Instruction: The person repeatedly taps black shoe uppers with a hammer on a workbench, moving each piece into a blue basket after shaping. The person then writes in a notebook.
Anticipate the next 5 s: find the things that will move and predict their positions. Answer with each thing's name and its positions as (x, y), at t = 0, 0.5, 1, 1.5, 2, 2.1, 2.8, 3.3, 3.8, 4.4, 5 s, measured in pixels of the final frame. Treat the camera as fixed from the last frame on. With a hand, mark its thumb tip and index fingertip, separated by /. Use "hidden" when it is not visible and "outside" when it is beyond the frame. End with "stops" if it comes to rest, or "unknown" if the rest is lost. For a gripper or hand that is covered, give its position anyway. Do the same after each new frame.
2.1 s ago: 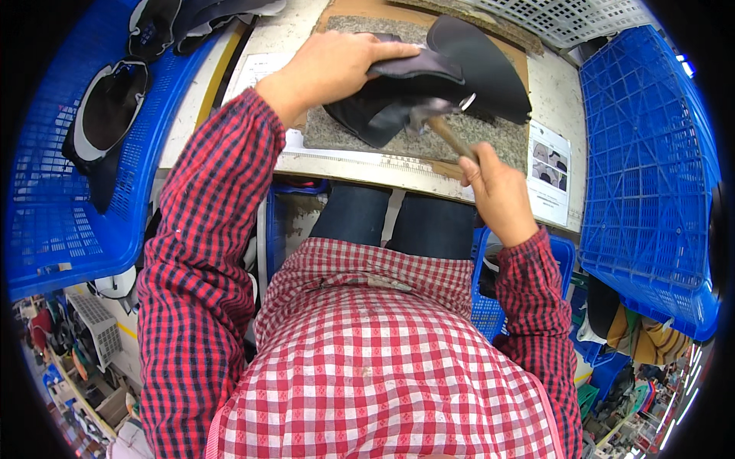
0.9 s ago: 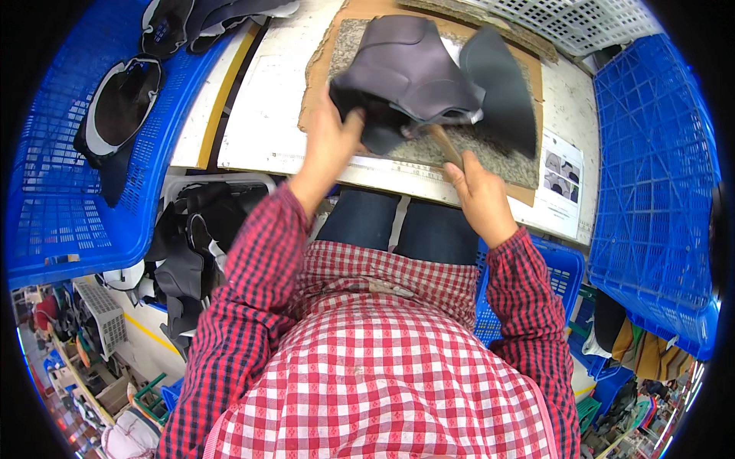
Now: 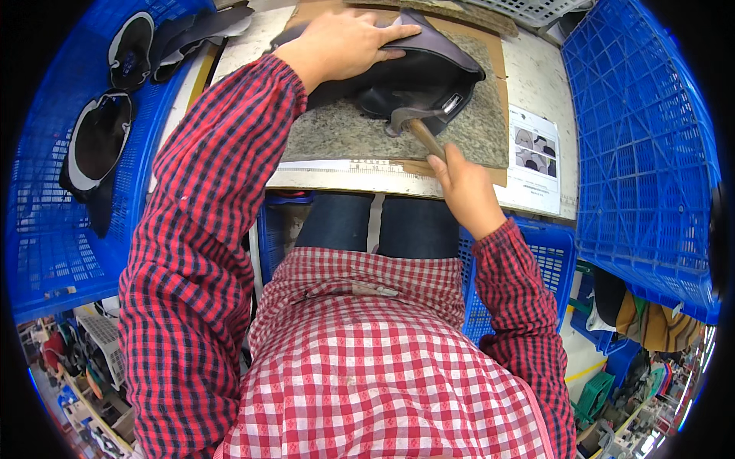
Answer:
wooden-handled hammer: (425, 135) (462, 106) (472, 109) (390, 183) (354, 165) (379, 134) (426, 120) (414, 120) (396, 123) (442, 149) (444, 123)
black shoe upper: (396, 67) (387, 94) (386, 82) (165, 271) (176, 292) hidden hidden hidden hidden hidden hidden
black shoe upper: (197, 34) (197, 34) (197, 34) (197, 34) (197, 34) (197, 34) (161, 105) (175, 110) (162, 111) (315, 35) (331, 103)
left hand: (389, 59)/(411, 25) (371, 119)/(376, 47) (382, 123)/(368, 56) (178, 313)/(139, 292) (196, 282)/(195, 295) (169, 251)/(175, 255) (131, 113)/(133, 93) (170, 100)/(139, 104) (147, 96)/(127, 113) (285, 40)/(321, 14) (314, 111)/(308, 77)
right hand: (434, 161)/(449, 158) (467, 127)/(484, 132) (458, 142)/(470, 136) (400, 209)/(414, 210) (368, 188)/(392, 186) (389, 160)/(408, 157) (425, 137)/(438, 135) (416, 137)/(429, 134) (407, 144)/(423, 138) (443, 176)/(454, 172) (450, 159)/(462, 156)

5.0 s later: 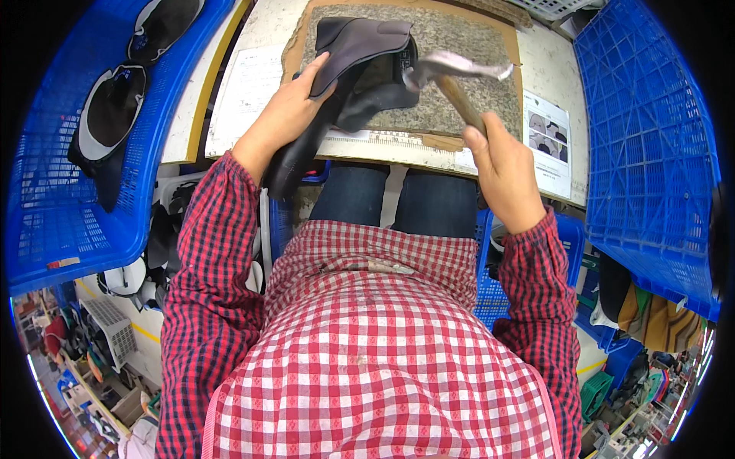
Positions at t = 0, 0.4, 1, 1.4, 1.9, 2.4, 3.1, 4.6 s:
wooden-handled hammer: (459, 101) (445, 71) (399, 110) (447, 91) (473, 113) (478, 115) (404, 148) (457, 110)
black shoe upper: (348, 80) (350, 76) (349, 83) (383, 70) (477, 90) (454, 82) (119, 301) hidden
black shoe upper with pale lining: (113, 110) (113, 110) (113, 110) (113, 110) (113, 110) (113, 110) hidden (159, 84)
left hand: (332, 86)/(326, 54) (338, 91)/(329, 57) (341, 88)/(334, 55) (410, 30)/outside (452, 69)/(471, 60) (447, 58)/(472, 48) (146, 329)/(125, 314) (145, 75)/(144, 63)
right hand: (465, 135)/(476, 134) (434, 102)/(453, 108) (406, 126)/(428, 127) (456, 125)/(473, 132) (480, 138)/(493, 140) (486, 136)/(495, 138) (416, 172)/(425, 192) (457, 135)/(466, 150)

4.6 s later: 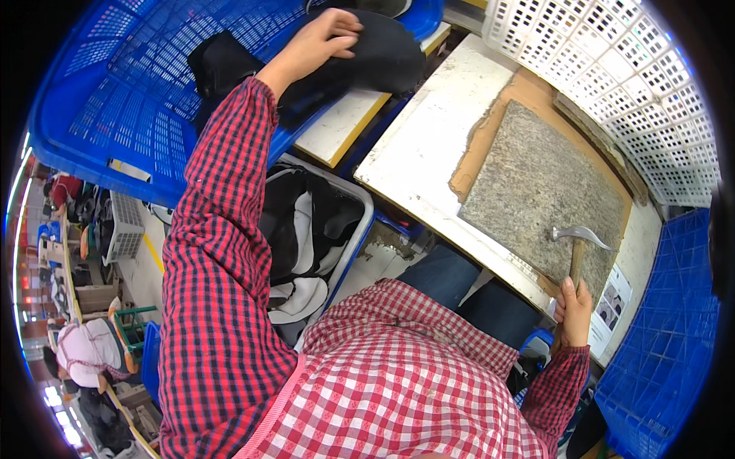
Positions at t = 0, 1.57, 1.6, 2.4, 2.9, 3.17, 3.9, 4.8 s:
wooden-handled hammer: (577, 259) (600, 239) (594, 234) (575, 232) (625, 268) (581, 269) (610, 280) (571, 289)
black shoe upper with pale lining: (356, 60) (605, 226) (604, 227) (613, 227) (618, 248) (615, 267) (598, 249) (595, 224)
left hand: (350, 40)/(353, 26) (584, 186)/(597, 178) (586, 183)/(595, 176) (549, 173)/(560, 146) (648, 145)/(643, 134) (591, 226)/(635, 207) (552, 227)/(582, 199) (537, 214)/(537, 167)
right hand: (567, 278)/(566, 291) (587, 266)/(589, 272) (583, 257)/(587, 264) (571, 252)/(577, 259) (612, 300)/(613, 299) (577, 286)/(580, 292) (601, 294)/(600, 303) (564, 303)/(575, 300)

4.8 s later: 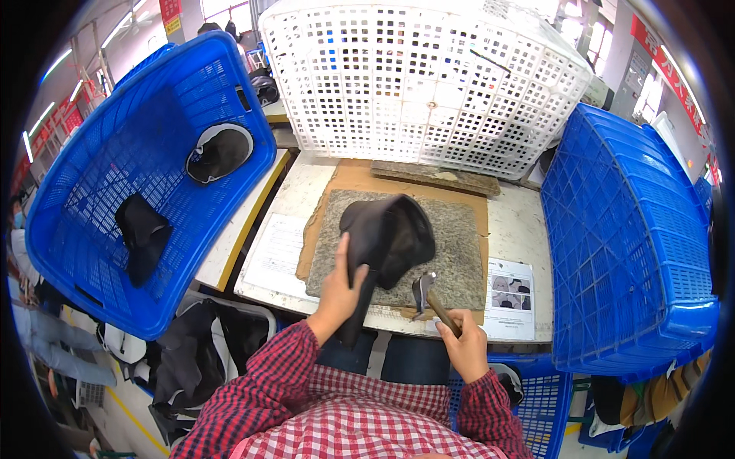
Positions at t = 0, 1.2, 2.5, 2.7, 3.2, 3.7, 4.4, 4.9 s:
wooden-handled hammer: (439, 309) (433, 250) stops
black shoe upper with pale lining: (381, 247) (392, 254) (440, 331) (441, 330) (439, 331) (428, 337) (254, 337) (170, 408)
left hand: (365, 269)/(344, 234) (357, 254)/(323, 206) (406, 343)/(424, 291) (405, 341)/(424, 290) (401, 339)/(418, 290) (398, 342)/(413, 292) (244, 331)/(228, 310) (164, 410)/(147, 409)
right hand: (439, 323)/(452, 315) (443, 287)/(449, 276) (475, 309)/(478, 300) (477, 308)/(480, 298) (474, 317)/(478, 298) (464, 318)/(472, 302) (388, 323)/(396, 290) (355, 312)/(356, 297)

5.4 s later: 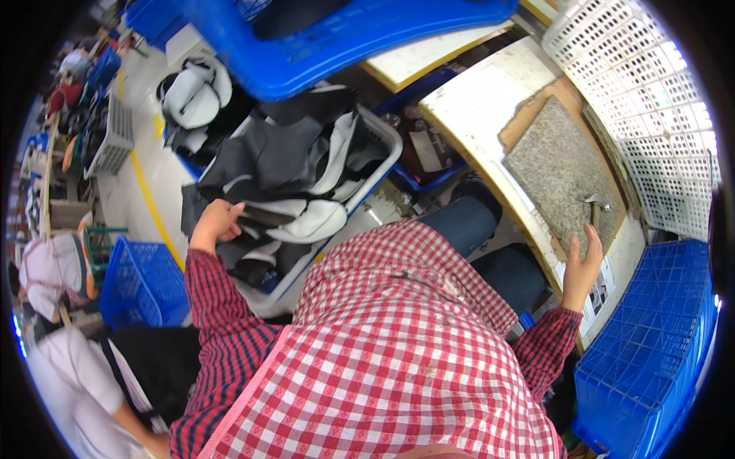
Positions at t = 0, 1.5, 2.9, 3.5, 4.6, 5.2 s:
wooden-handled hammer: (596, 216) (586, 208) (578, 172) (552, 193) (589, 203) (572, 171)
black shoe upper with pale lining: hidden outside (531, 147) (526, 150) (577, 158) (573, 158)
left hand: (245, 203)/(240, 218) (364, 1)/outside (525, 143)/(543, 108) (527, 139)/(541, 106) (582, 138)/(592, 135) (601, 134)/(599, 128)
right hand: (573, 241)/(586, 226) (580, 232)/(599, 215) (581, 194)/(584, 206) (556, 212)/(565, 221) (585, 231)/(589, 239) (574, 189)/(582, 199)

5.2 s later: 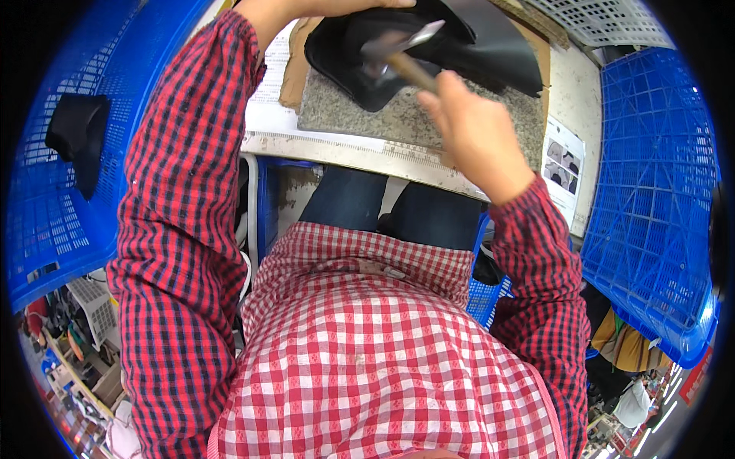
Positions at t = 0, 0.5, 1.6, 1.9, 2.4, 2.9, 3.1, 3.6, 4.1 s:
wooden-handled hammer: (413, 71) (416, 116) (391, 169) (443, 142) (435, 151) (429, 139) (427, 166) (457, 168) (396, 144)
black shoe upper with pale lining: (419, 48) (396, 62) (159, 320) hidden hidden hidden hidden hidden hidden
black shoe upper: (78, 138) (78, 138) (78, 138) (100, 145) (101, 149) (135, 77) (263, 26) (353, 121) (340, 130)
left hand: (411, 4)/outside (314, 72)/(338, 54) (183, 292)/(181, 289) (106, 170)/(97, 166) (93, 158)/(86, 167) (114, 45)/(116, 21) (220, 5)/outside (330, 122)/(341, 75) (330, 122)/(335, 76)
right hand: (420, 94)/(445, 95) (407, 141)/(420, 136) (396, 194)/(414, 190) (443, 162)/(457, 154) (439, 174)/(452, 168) (434, 160)/(450, 157) (425, 183)/(438, 177) (460, 202)/(469, 204) (407, 163)/(429, 163)

